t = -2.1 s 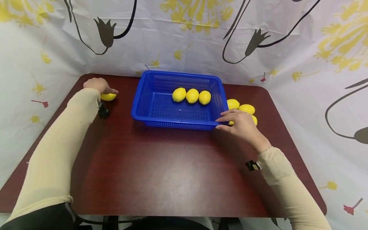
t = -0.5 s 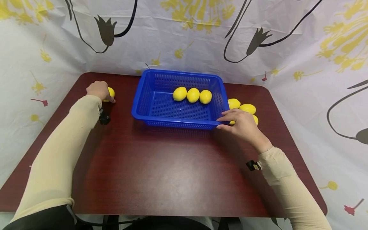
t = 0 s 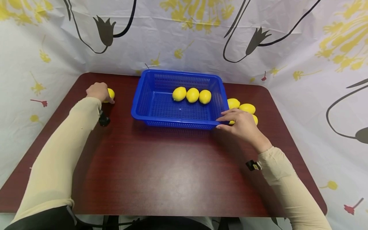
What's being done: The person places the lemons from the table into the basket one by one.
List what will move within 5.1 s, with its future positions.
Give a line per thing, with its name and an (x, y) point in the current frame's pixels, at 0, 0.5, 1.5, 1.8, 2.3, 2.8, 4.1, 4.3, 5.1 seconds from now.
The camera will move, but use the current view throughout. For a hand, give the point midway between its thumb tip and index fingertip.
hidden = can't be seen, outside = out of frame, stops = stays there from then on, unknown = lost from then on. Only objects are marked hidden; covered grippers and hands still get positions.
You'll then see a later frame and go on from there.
yellow lemon: (108, 95) (107, 96) (107, 96) (104, 93) (103, 87) (103, 83) (113, 77) (115, 75) (122, 70)
left hand: (113, 97) (112, 98) (110, 97) (108, 95) (106, 88) (106, 85) (117, 78) (119, 77) (125, 73)

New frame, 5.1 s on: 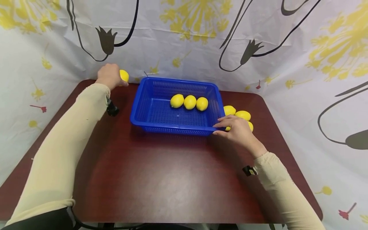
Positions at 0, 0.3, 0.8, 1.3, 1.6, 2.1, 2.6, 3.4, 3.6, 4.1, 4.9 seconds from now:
yellow lemon: (122, 77) (126, 76) (133, 75) (140, 76) (143, 76) (148, 79) (155, 84) (162, 88) (163, 89) (166, 91) (166, 97)
left hand: (125, 80) (129, 79) (136, 78) (143, 80) (146, 81) (151, 84) (158, 88) (165, 93) (166, 93) (169, 94) (169, 100)

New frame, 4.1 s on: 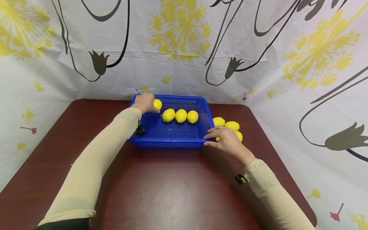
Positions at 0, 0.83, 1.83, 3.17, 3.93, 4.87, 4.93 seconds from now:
yellow lemon: (156, 105) (157, 110) (157, 113) stops
left hand: (160, 108) (160, 113) (160, 114) (161, 116) (158, 109) (144, 108) (143, 111)

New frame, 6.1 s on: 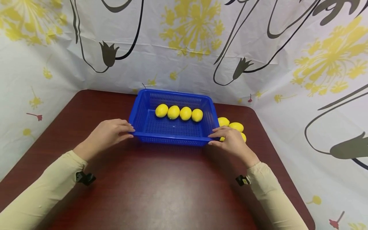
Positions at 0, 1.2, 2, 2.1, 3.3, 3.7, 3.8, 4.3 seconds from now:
yellow lemon: (223, 136) (223, 136) (224, 133) (224, 133) (224, 132) (224, 131) (224, 132) (226, 128)
right hand: (212, 141) (230, 126) (226, 133) (225, 134) (225, 135) (225, 135) (225, 134) (227, 129)

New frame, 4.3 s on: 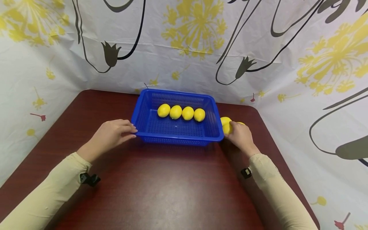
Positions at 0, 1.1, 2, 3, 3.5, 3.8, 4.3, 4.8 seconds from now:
yellow lemon: (228, 128) (230, 114) (215, 102) (185, 87) (168, 88) (162, 93) (157, 99) (156, 102)
right hand: (230, 129) (232, 111) (216, 100) (185, 86) (169, 87) (163, 92) (160, 99) (159, 102)

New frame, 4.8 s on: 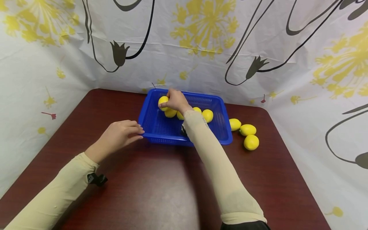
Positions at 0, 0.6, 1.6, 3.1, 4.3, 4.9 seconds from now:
yellow lemon: (164, 103) (161, 106) (159, 108) (160, 111) stops
right hand: (166, 102) (163, 105) (162, 107) (175, 92) (220, 100) (234, 102)

